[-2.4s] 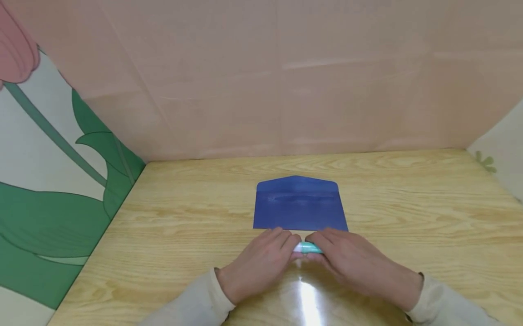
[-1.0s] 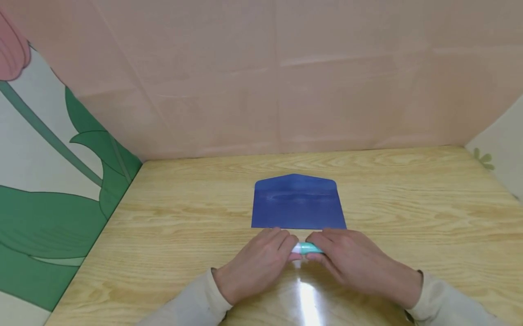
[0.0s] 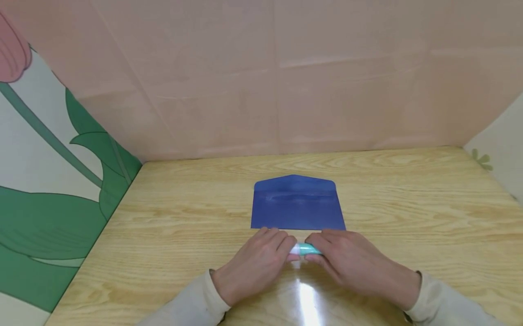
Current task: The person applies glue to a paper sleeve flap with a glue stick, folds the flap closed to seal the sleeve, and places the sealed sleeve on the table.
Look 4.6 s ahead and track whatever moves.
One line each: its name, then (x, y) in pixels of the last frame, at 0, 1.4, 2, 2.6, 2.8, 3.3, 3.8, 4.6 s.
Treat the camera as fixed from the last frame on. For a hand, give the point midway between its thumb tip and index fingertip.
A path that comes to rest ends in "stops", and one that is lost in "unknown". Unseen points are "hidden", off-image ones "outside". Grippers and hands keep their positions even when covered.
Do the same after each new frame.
teal and white glue stick: (310, 249) (319, 234) (319, 235) (320, 236) (318, 239) (322, 236) (321, 232) (321, 237)
small white glue cap: (294, 249) (288, 241) (290, 245) (287, 244) (282, 239) (255, 216) (238, 207) (236, 211)
left hand: (304, 252) (302, 240) (302, 246) (299, 243) (295, 238) (268, 218) (253, 210) (248, 214)
right hand: (317, 253) (327, 237) (326, 239) (326, 240) stops

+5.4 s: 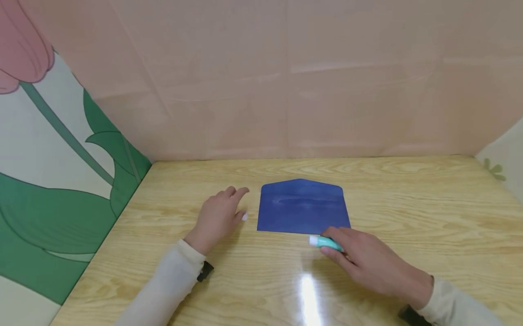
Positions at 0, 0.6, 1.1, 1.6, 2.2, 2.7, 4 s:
teal and white glue stick: (327, 243) (327, 242) (325, 248) (315, 259) (316, 259) (312, 248) (311, 243)
left hand: (256, 203) (294, 238) (313, 248) (318, 260) (316, 260) (312, 251) (311, 249)
right hand: (333, 249) (332, 248) (329, 253) (321, 261) (322, 261) (331, 252) (338, 249)

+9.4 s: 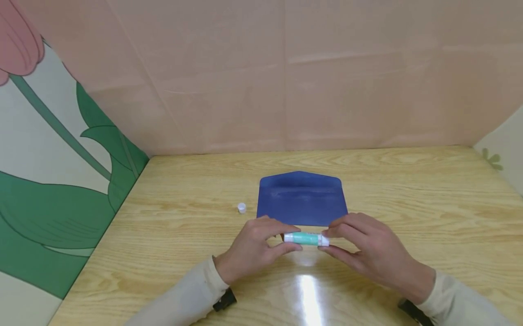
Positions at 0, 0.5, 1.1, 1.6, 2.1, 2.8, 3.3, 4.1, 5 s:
teal and white glue stick: (306, 238) (306, 239) (307, 240) (307, 241) (308, 242) (308, 244) (309, 245) (310, 246) (322, 265)
left hand: (310, 243) (311, 241) (311, 243) (311, 244) (313, 245) (313, 247) (313, 247) (314, 250) (327, 266)
right hand: (333, 244) (333, 243) (332, 245) (333, 245) (333, 246) (335, 247) (336, 247) (332, 257) (327, 273)

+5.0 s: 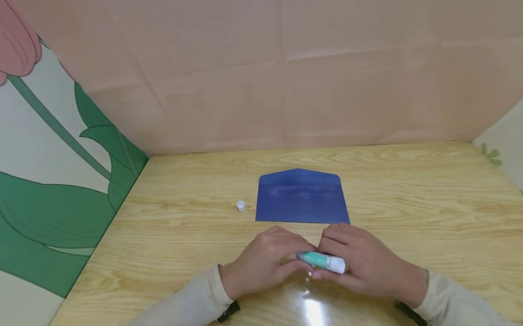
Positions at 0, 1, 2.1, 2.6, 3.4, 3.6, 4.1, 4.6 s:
blue paper envelope: (301, 197) (301, 197) (302, 199) (312, 214) (316, 226) stops
teal and white glue stick: (320, 261) (322, 252) (322, 252) (323, 242) (285, 203) (278, 202) (277, 202) (283, 202)
left hand: (326, 262) (306, 238) (290, 234) (302, 253) (305, 257) stops
right hand: (326, 269) (331, 258) (330, 257) (330, 246) (297, 211) (290, 210) (289, 209) (295, 209)

